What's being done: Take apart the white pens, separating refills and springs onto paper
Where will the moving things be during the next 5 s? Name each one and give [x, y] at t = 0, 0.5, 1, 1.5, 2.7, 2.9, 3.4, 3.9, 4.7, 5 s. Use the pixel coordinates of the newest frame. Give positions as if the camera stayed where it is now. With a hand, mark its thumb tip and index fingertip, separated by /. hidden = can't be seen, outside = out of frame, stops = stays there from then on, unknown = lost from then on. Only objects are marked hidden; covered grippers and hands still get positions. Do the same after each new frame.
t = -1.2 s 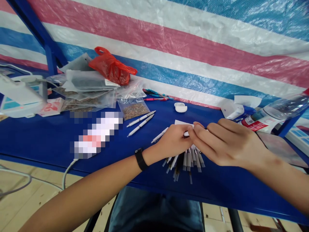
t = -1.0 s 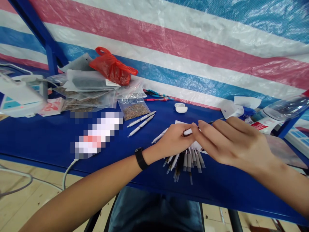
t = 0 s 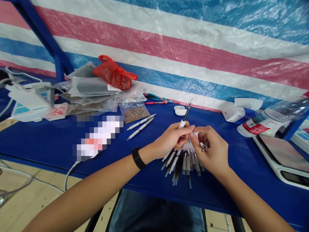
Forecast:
black ink refill: [188, 110] [200, 120] [226, 144] [225, 141] [222, 139] [221, 140] [215, 138] [205, 117] [203, 114] [203, 115]
grey-white pen grip section with silver tip: [204, 148] [240, 142] [269, 146] [268, 148] [266, 151] [265, 152] [248, 148] [218, 133] [193, 149] [191, 150]
left hand: [196, 126]/[183, 136] [206, 132]/[189, 149] [219, 147]/[188, 160] [216, 144]/[186, 157] [214, 142]/[184, 153] [214, 143]/[184, 154] [212, 140]/[183, 152] [201, 122]/[179, 141] stops
right hand: [192, 133]/[191, 133] [215, 128]/[217, 131] [232, 134]/[233, 138] [231, 136]/[233, 140] [233, 135]/[235, 137] [233, 135]/[236, 137] [216, 136]/[219, 139] [207, 130]/[202, 129] [190, 150]/[183, 151] [192, 149]/[183, 152]

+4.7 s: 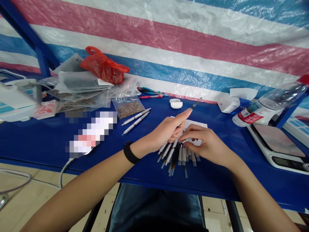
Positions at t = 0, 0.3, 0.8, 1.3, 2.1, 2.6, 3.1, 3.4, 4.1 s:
right hand: [185, 141]/[177, 143] [187, 140]/[178, 144] [184, 143]/[176, 148] [185, 145]/[176, 149] [190, 130]/[184, 127] [187, 130]/[177, 127] [187, 130]/[181, 131] [190, 133]/[179, 132] [187, 131]/[182, 132]

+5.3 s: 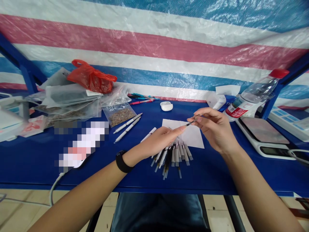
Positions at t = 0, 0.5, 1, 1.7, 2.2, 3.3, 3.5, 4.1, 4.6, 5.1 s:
black ink refill: [190, 123] [190, 123] [188, 120] [185, 113] [185, 114] [190, 122] [190, 121] [183, 126] [183, 127] [187, 124]
grey-white pen grip section with silver tip: hidden hidden hidden hidden hidden [208, 114] [208, 113] [195, 119] [195, 122] [208, 115]
left hand: [187, 127]/[165, 141] [186, 126]/[164, 141] [185, 125]/[163, 140] [180, 119]/[159, 135] [180, 120]/[159, 135] [186, 126]/[164, 141] [186, 126]/[164, 140] [186, 130]/[177, 137] [182, 131]/[180, 136] [181, 130]/[180, 136]
right hand: [192, 118]/[195, 115] [198, 116]/[200, 112] [191, 120]/[191, 115] [183, 135]/[187, 137] [186, 147]/[189, 149] [212, 108]/[219, 110] [212, 108]/[218, 111] [200, 118]/[202, 117] [198, 121]/[199, 120] [212, 113]/[212, 112]

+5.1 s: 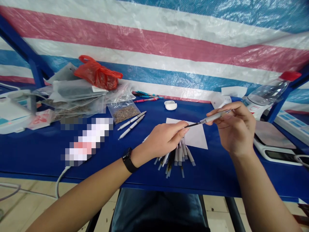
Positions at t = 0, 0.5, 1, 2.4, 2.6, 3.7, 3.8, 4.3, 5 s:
grey-white pen grip section with silver tip: [216, 116] [201, 120] [212, 112] [213, 110] [216, 110] [221, 109] stops
right hand: [220, 113]/[220, 113] [205, 119]/[207, 120] [217, 107]/[218, 111] [218, 106]/[218, 108] [220, 105]/[223, 108] [227, 104]/[229, 108] [229, 103]/[231, 108] [230, 103]/[231, 107] [226, 103]/[228, 107]

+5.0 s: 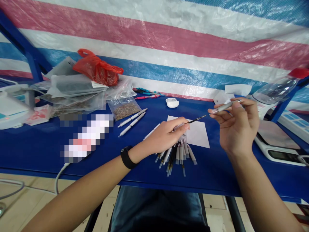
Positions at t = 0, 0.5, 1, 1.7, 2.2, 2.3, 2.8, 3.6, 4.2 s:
black ink refill: [197, 119] [189, 122] hidden hidden hidden hidden hidden hidden hidden
grey-white pen grip section with silver tip: [225, 107] [199, 117] [196, 125] [192, 122] [192, 124] [194, 127] [193, 125] [189, 121] [190, 121]
left hand: [190, 125]/[188, 133] [190, 127]/[188, 132] [191, 130]/[184, 138] [187, 127]/[182, 134] [186, 128]/[182, 135] [187, 128]/[183, 135] [187, 127]/[177, 135] [184, 125]/[176, 131] [183, 125]/[177, 131]
right hand: [233, 100]/[235, 104] [202, 114]/[203, 115] [198, 116]/[202, 129] [195, 118]/[196, 121] [193, 118]/[197, 128] [194, 115]/[203, 134] [193, 115]/[202, 132] [192, 114]/[198, 131] [192, 114]/[195, 122]

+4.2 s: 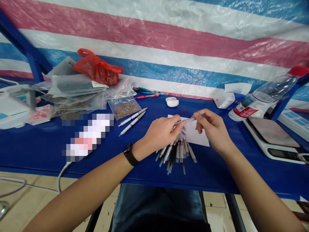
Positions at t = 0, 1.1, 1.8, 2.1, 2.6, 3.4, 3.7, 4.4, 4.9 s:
white pen barrel: [178, 123] [178, 125] [178, 126] [177, 126] [178, 127] [179, 129] [179, 128] [179, 126] [181, 125]
left hand: [183, 124]/[176, 130] [182, 126]/[177, 132] [182, 127]/[176, 132] [182, 128]/[176, 133] [182, 128]/[177, 132] [183, 132]/[176, 137] [182, 130]/[177, 135] [187, 127]/[181, 136] [189, 127]/[178, 135]
right hand: [192, 112]/[195, 120] [189, 114]/[193, 122] [189, 115]/[193, 122] [189, 116]/[192, 122] [188, 116]/[192, 123] [188, 116]/[191, 123] [188, 116]/[191, 122] [190, 117]/[186, 116] [193, 115]/[200, 132]

